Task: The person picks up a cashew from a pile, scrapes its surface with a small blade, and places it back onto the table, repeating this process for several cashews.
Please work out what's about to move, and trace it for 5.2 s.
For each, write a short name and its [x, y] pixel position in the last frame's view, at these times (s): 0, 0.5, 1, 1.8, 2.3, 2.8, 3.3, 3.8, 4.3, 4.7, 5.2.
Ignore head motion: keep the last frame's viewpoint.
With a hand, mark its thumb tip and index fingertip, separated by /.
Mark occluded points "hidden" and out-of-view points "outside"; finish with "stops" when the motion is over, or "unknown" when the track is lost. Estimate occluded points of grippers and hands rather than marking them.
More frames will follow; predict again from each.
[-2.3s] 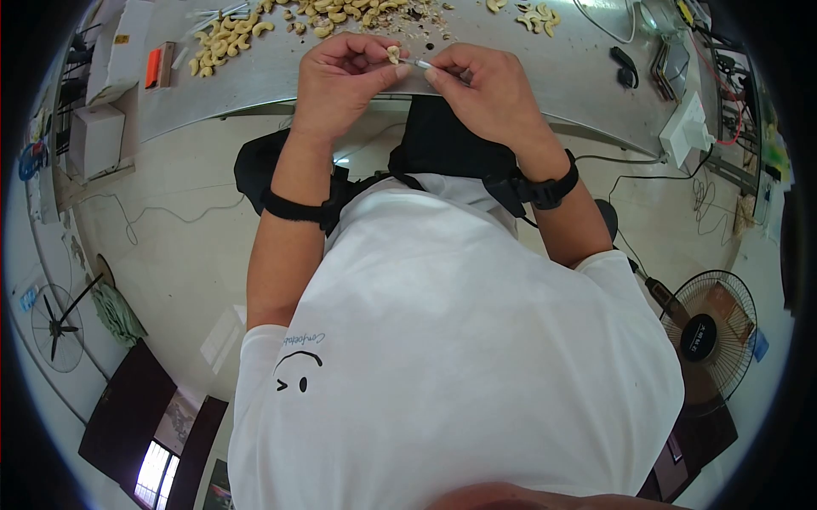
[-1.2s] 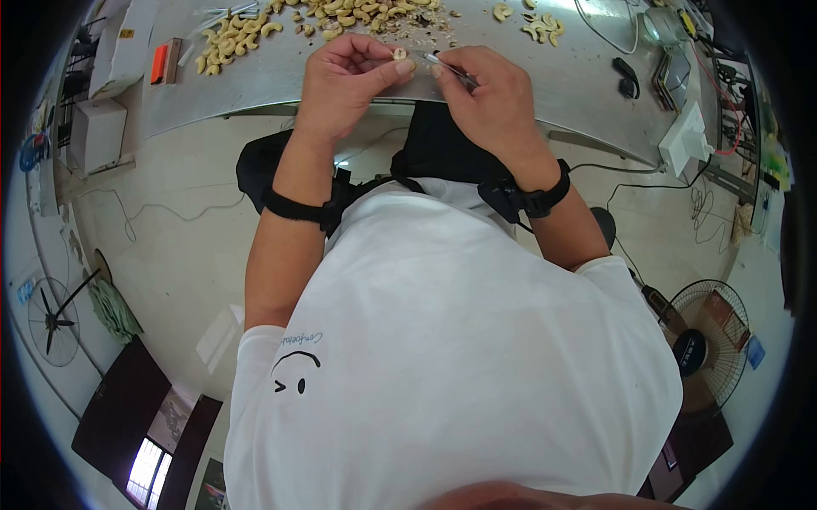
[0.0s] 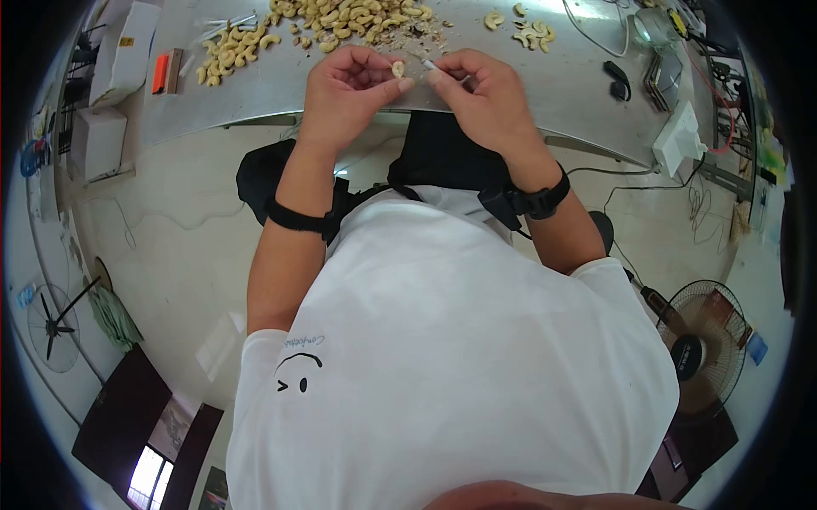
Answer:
small metal craft knife: [438, 71] [451, 65] [456, 66] [444, 71] [445, 68] [446, 69] [446, 71] [442, 67] [439, 58] [433, 76] [439, 80]
pale cashew nut: [398, 69] [417, 74] [341, 60] hidden hidden hidden hidden hidden hidden hidden hidden
pale cashew nut: hidden hidden hidden hidden hidden hidden [320, 5] [361, 36] [384, 62] [387, 67] [399, 75]
left hand: [403, 81]/[390, 65] [422, 87]/[415, 67] [346, 67]/[339, 53] [247, 58]/[239, 58] [307, 28]/[302, 13] [322, 19]/[325, 10] [312, 9]/outside [341, 44]/[355, 25] [369, 71]/[383, 49] [386, 80]/[394, 51] [401, 87]/[395, 69]
right hand: [429, 77]/[433, 72] [422, 70]/[425, 62] [423, 82]/[426, 75] [415, 89]/[416, 84] [417, 88]/[418, 86] [419, 88]/[421, 86] [419, 89]/[419, 85] [414, 88]/[416, 79] [419, 67]/[418, 63] [429, 81]/[435, 88] [434, 84]/[442, 94]

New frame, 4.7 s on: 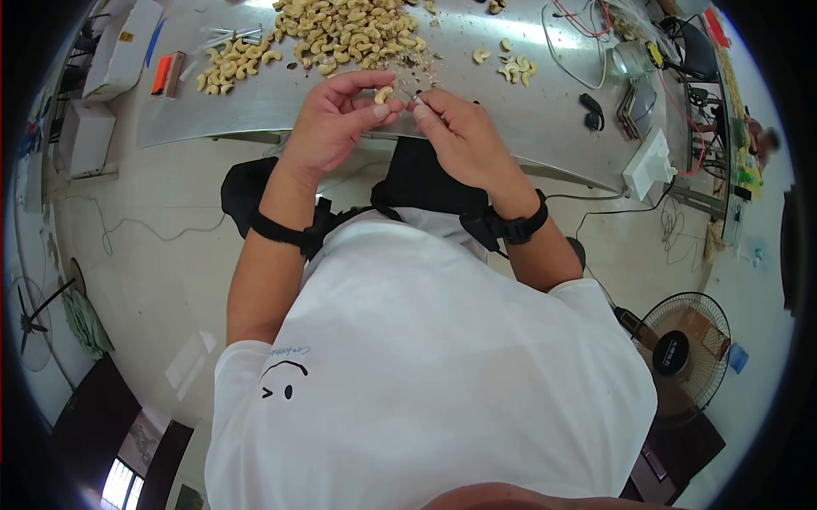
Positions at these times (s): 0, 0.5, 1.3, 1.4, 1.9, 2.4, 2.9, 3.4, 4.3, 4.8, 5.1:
small metal craft knife: [424, 106] [428, 109] [422, 119] [421, 119] [421, 119] [425, 116] [428, 122] [425, 122] [428, 119] stops
pale cashew nut: [383, 94] [393, 102] [396, 103] stops
left hand: [380, 106]/[390, 80] [393, 114]/[389, 97] [398, 114]/[401, 91] [398, 115]/[402, 91] [398, 118]/[403, 92] [400, 117]/[401, 90] [400, 120]/[402, 89] [401, 119]/[404, 90] [399, 118]/[401, 89] stops
right hand: [420, 110]/[424, 116] [424, 113]/[429, 122] [424, 122]/[433, 137] [425, 121]/[434, 137] [421, 122]/[430, 134] [425, 121]/[432, 130] [426, 124]/[430, 128] [424, 126]/[429, 136] [428, 123]/[433, 131] stops

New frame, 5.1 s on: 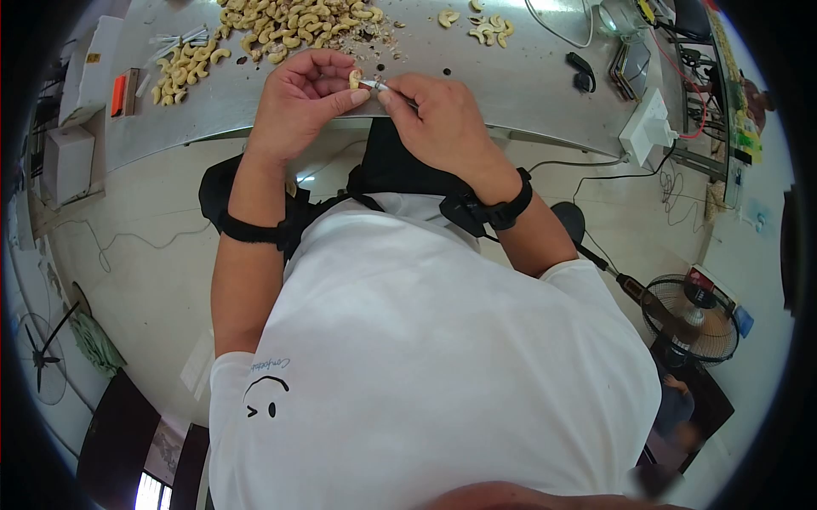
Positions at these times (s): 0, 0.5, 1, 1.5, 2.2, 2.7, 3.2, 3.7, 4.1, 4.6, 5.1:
small metal craft knife: [387, 89] [390, 87] [392, 88] [396, 83] [393, 92] [392, 90] [391, 90] [392, 92] [390, 91] [403, 79] [384, 82]
pale cashew nut: [355, 79] [356, 80] [356, 78] [356, 81] [355, 80] [355, 81] [355, 81] [356, 83] [351, 83] [341, 77] [336, 78]
left hand: [356, 95]/[352, 62] [358, 95]/[353, 63] [357, 90]/[350, 64] [352, 92]/[335, 75] [358, 96]/[344, 72] [361, 97]/[347, 73] [360, 97]/[346, 73] [361, 98]/[346, 75] [362, 98]/[348, 72] [346, 86]/[341, 58] [352, 85]/[344, 64]
right hand: [387, 95]/[397, 103] [386, 95]/[396, 98] [387, 95]/[391, 89] [389, 90]/[396, 84] [391, 97]/[401, 100] [388, 94]/[397, 100] [389, 94]/[396, 99] [388, 96]/[399, 102] [391, 94]/[400, 100] [394, 85]/[399, 86] [387, 90]/[392, 85]

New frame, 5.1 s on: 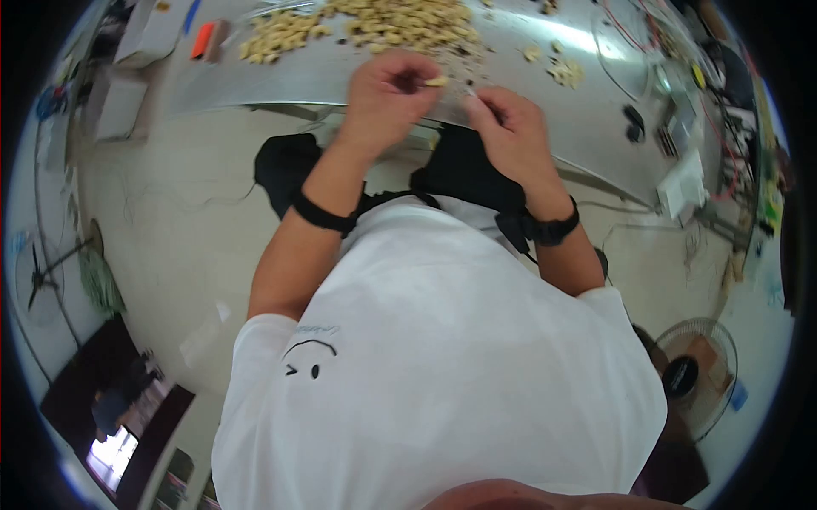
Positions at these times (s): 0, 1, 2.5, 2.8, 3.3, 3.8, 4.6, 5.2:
left hand: [449, 92]/[446, 71] [441, 88]/[439, 71] [441, 89]/[433, 70] [439, 90]/[434, 73] [439, 87]/[438, 66] [443, 92]/[442, 70] [306, 35]/[289, 30] [494, 229]/[531, 213]
right hand: [479, 104]/[482, 101] [479, 103]/[478, 104] [464, 101]/[467, 109] [470, 94]/[471, 97] [464, 100]/[464, 99] [472, 100]/[474, 100] stops

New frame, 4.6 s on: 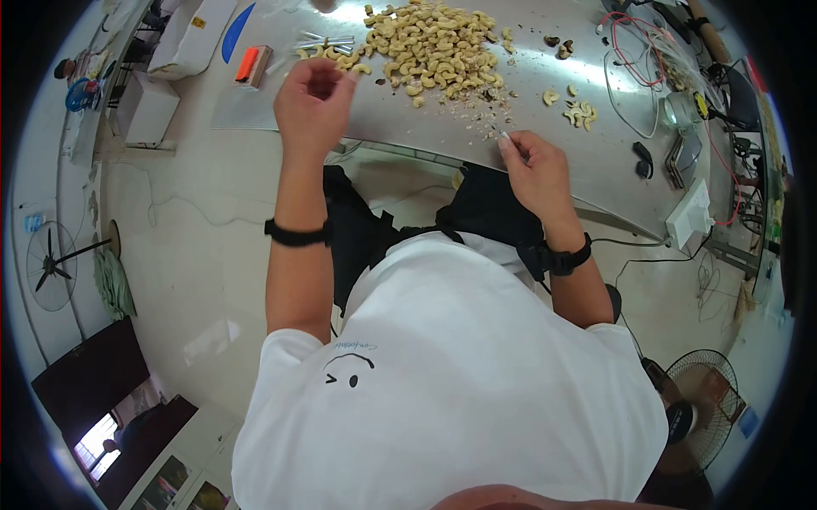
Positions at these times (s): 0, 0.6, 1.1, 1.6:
left hand: [353, 75]/[338, 67] [520, 246]/[548, 232] [387, 69]/[390, 57] [398, 60]/[391, 50]

